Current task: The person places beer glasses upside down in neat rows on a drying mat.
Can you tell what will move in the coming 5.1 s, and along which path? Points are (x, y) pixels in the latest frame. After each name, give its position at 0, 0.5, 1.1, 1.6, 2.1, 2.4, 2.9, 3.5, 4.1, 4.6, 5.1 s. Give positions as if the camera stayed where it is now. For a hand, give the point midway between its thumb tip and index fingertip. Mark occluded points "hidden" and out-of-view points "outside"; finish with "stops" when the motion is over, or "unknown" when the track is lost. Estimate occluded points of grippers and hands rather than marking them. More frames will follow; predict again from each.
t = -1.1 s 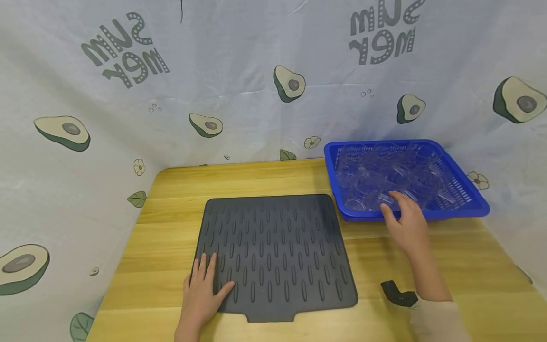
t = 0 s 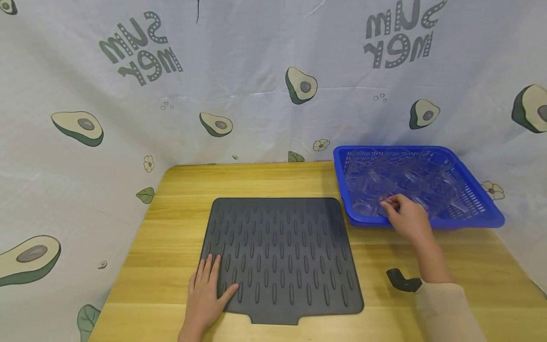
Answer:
clear faceted beer mug: (369, 197) (367, 196) (376, 192) (377, 185) (365, 186) (356, 190) (349, 195) (334, 203) (318, 216) (312, 222) (307, 228)
right hand: (396, 204) (393, 198) (405, 187) (411, 185) (400, 190) (392, 193) (384, 198) (372, 207) (355, 216) (348, 221) (342, 225)

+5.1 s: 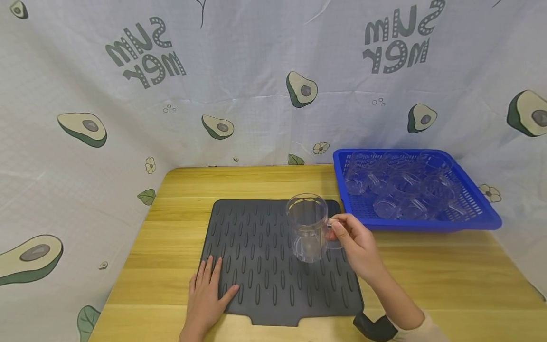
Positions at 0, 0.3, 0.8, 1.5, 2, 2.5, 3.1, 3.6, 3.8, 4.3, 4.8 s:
clear faceted beer mug: (308, 228) (305, 230) (302, 233) (299, 235) (298, 237) (297, 238) (289, 242) (283, 261) (282, 267) (283, 276) (283, 278)
right hand: (342, 225) (339, 226) (335, 229) (333, 232) (332, 234) (331, 235) (325, 247) (318, 269) (317, 278) (317, 289) (317, 294)

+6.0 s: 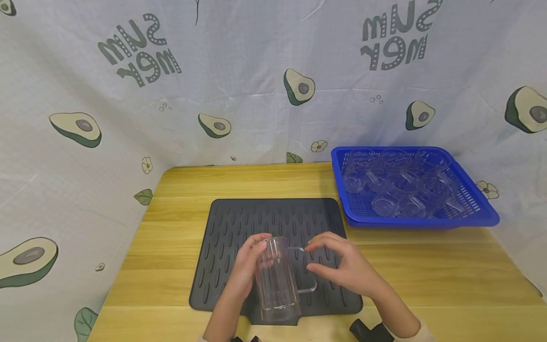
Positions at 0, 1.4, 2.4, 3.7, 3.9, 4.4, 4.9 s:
clear faceted beer mug: (278, 279) (277, 277) (266, 262) (232, 208) (231, 205) stops
left hand: (278, 242) (288, 257) (273, 244) (239, 190) stops
right hand: (317, 262) (318, 257) (299, 250) (256, 197) (255, 193) stops

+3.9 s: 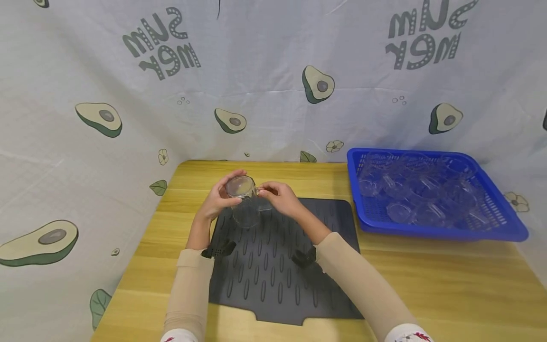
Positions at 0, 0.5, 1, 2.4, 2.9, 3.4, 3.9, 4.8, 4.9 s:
left hand: (253, 186) (251, 185) (252, 184) (235, 236) (242, 254) (250, 264) stops
right hand: (268, 191) (266, 189) (266, 190) (331, 211) (394, 215) (445, 210) (454, 210) (438, 209) (436, 210)

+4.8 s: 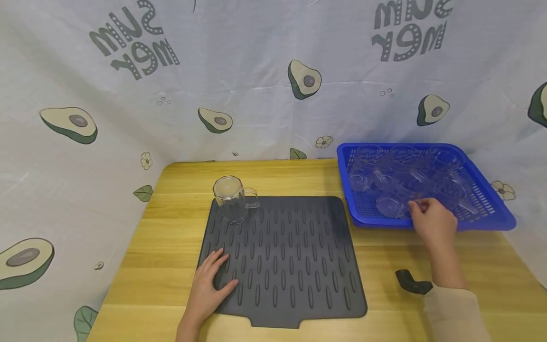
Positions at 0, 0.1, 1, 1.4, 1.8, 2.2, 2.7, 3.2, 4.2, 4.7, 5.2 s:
large clear beer mug: (398, 194) (399, 194) (404, 192) (408, 185) (408, 180) (400, 178) (373, 183) (351, 194) (309, 217) (294, 227) (290, 231)
right hand: (427, 203) (426, 204) (439, 192) (441, 189) (442, 185) (434, 185) (407, 194) (387, 206) (345, 225) (329, 233) (324, 237)

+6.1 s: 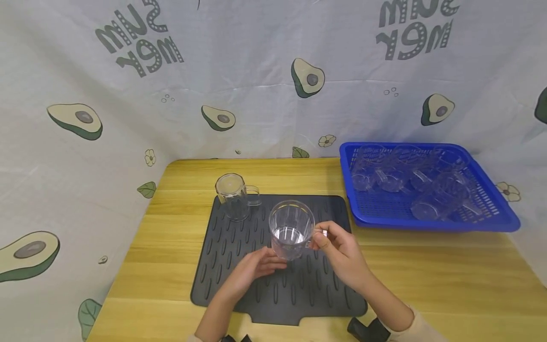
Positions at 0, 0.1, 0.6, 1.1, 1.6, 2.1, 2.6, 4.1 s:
large clear beer mug: (291, 230) (291, 230) (288, 235) (281, 250) (278, 260) (278, 268) (281, 274) (285, 261)
left hand: (286, 251) (286, 250) (284, 245) (282, 238) (287, 232) (292, 239) (291, 241) (294, 249)
right hand: (323, 237) (323, 238) (323, 246) (317, 265) (312, 283) (313, 289) (318, 262) (320, 245)

